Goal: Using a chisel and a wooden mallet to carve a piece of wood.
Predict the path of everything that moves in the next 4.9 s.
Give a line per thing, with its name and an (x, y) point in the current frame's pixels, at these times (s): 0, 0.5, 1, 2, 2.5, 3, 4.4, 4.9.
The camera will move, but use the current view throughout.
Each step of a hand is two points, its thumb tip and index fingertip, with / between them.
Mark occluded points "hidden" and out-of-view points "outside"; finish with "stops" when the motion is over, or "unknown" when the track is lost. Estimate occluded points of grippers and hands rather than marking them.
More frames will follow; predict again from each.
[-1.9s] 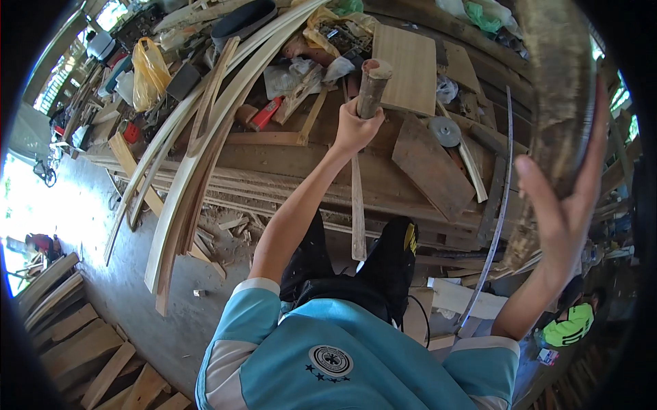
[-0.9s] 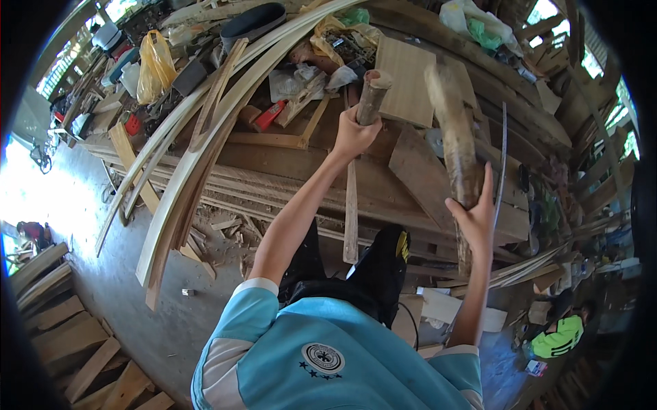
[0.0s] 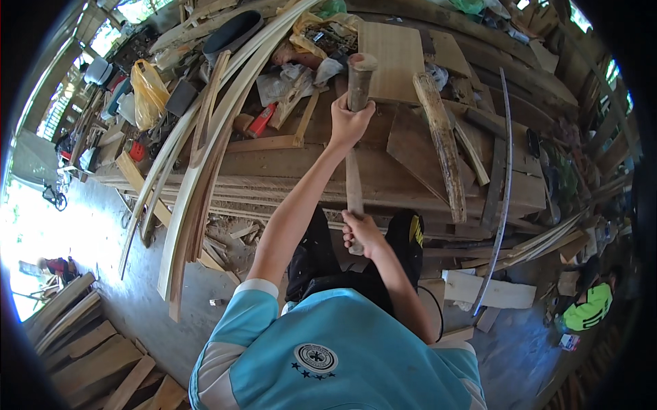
wooden-handled chisel: (357, 98) (275, 136) (298, 125) (276, 113) (278, 92) (266, 104) stops
long wooden slat: (353, 176) (350, 162) (347, 164) (345, 157) (343, 153) (341, 155) (472, 124) (423, 112)
L-shaped wooden frame piece: (275, 142) (275, 142) (275, 142) (275, 142) (275, 142) (245, 149) (229, 166) (231, 174)
left hand: (370, 103)/(361, 111) (284, 119)/(281, 131) (317, 121)/(310, 123) (272, 123)/(263, 114) (284, 103)/(281, 98) (307, 156)/(294, 155) (277, 187)/(270, 178) (270, 197)/(265, 187)
right hand: (344, 212)/(345, 223) (361, 212)/(346, 222) (370, 207)/(339, 215) (357, 229)/(357, 229) (359, 233)/(358, 230) (358, 227)/(357, 230) (480, 206)/(478, 209) (433, 176)/(432, 174)

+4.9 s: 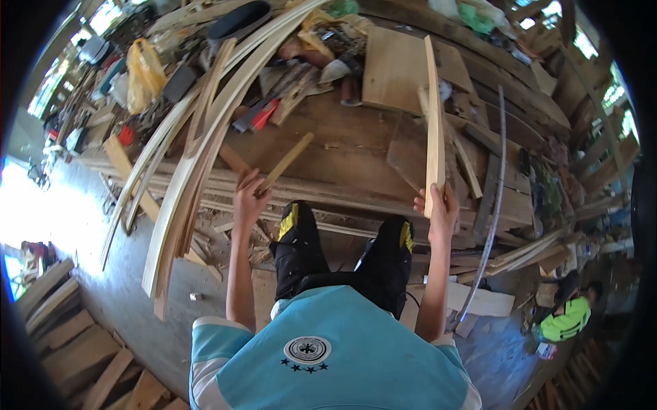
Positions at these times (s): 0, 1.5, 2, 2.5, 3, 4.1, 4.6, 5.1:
long wooden slat: (435, 125) (364, 156) (358, 151) (355, 152) (352, 157) (357, 158) stops
L-shaped wooden frame piece: (240, 167) (285, 207) (282, 205) (280, 205) (282, 200) (287, 203) stops
left hand: (266, 193)/(262, 181) (292, 249)/(286, 243) (290, 248)/(285, 242) (288, 248)/(282, 242) (279, 251)/(274, 245) (281, 244)/(278, 239) (287, 243)/(285, 223) (289, 246)/(284, 221)
right hand: (433, 186)/(431, 184) (372, 224)/(363, 215) (372, 213)/(354, 215) (363, 225)/(358, 211) (347, 233)/(348, 220) (352, 238)/(353, 217) (354, 246)/(353, 217) (353, 246)/(353, 217)

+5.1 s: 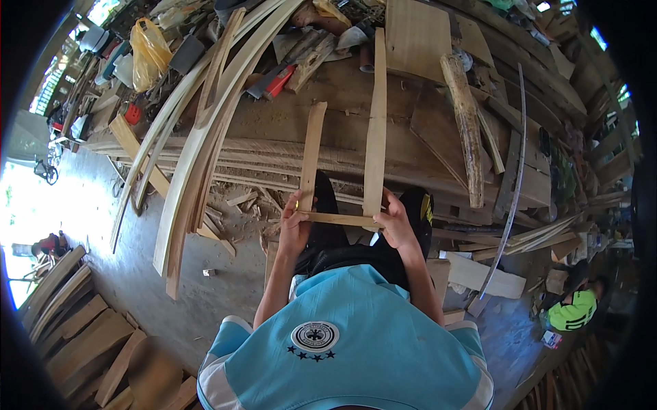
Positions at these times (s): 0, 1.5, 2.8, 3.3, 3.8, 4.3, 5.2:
long wooden slat: (378, 123) (377, 131) (377, 123) (390, 101) (384, 104) stops
L-shaped wooden frame piece: (310, 169) (310, 160) (318, 128) (331, 110) (343, 111) (341, 112) (323, 118)
left hand: (307, 217)/(301, 191) (304, 209)/(307, 192) (324, 168)/(321, 149) (341, 143)/(335, 127) (336, 105)/(335, 96) (323, 82)/(320, 81) (358, 137)/(362, 137)
right hand: (373, 217)/(373, 186) (368, 211)/(379, 185) (382, 162)/(385, 155) (400, 123)/(400, 120) (394, 170)/(400, 152) (390, 175)/(392, 158) (391, 171)/(395, 148)

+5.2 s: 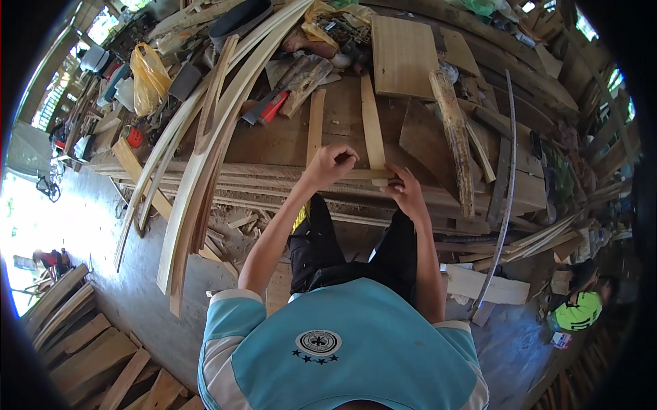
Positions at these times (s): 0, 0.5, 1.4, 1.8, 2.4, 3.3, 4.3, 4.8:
left hand: (349, 159)/(352, 158) (353, 163)/(358, 160) (358, 155)/(357, 151) (368, 160)/(358, 161) (378, 164)/(371, 160) (370, 151)/(375, 147) (379, 160)/(380, 156) (383, 158)/(384, 155)
right hand: (383, 189)/(386, 166) (383, 184)/(385, 167) (384, 185)/(390, 172) (385, 179)/(389, 170) (392, 167)/(391, 161) (393, 163)/(390, 159) (400, 163)/(401, 158) (452, 164)/(467, 158)

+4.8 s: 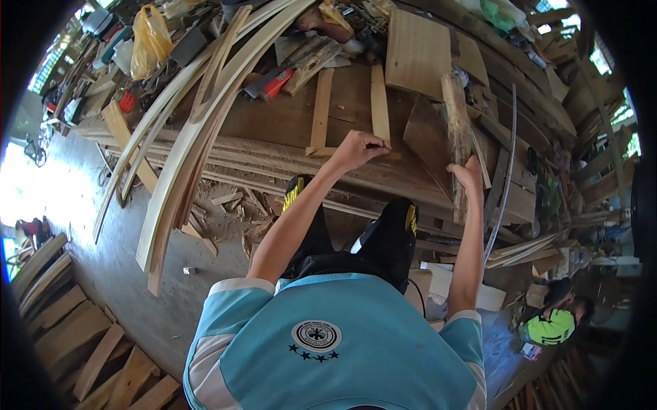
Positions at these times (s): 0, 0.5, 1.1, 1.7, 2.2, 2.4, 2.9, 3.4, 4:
rough wooden club mallet: (459, 143) (448, 154) (445, 173) (441, 177) (432, 177) (430, 178) (434, 165) (424, 163) (413, 178)
right hand: (450, 167)/(465, 163) (445, 215)/(452, 197) (436, 224)/(443, 208) (432, 229)/(439, 212) (423, 227)/(433, 213) (422, 227)/(432, 212) (424, 223)/(441, 206) (412, 220)/(432, 208) (409, 221)/(429, 202)

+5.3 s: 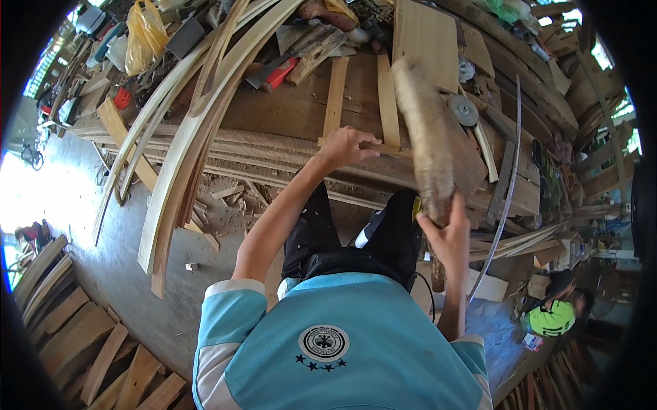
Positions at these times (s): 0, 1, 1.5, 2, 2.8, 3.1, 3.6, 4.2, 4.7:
rough wooden club mallet: (431, 164) (449, 164) (433, 170) (434, 179) (427, 185) (430, 176) (428, 172) (446, 151) (436, 155)
left hand: (376, 154)/(375, 142) (374, 153)/(373, 142) (369, 149)/(367, 137) (390, 153)/(397, 143) (374, 153)/(367, 145) (374, 152)/(371, 141) (380, 151)/(374, 142) stops
right hand: (426, 212)/(449, 186) (443, 216)/(461, 185) (429, 213)/(445, 186) (428, 220)/(442, 196) (423, 226)/(437, 201) (424, 220)/(439, 193) (422, 215)/(436, 189) (434, 209)/(457, 176) (430, 205)/(452, 173)

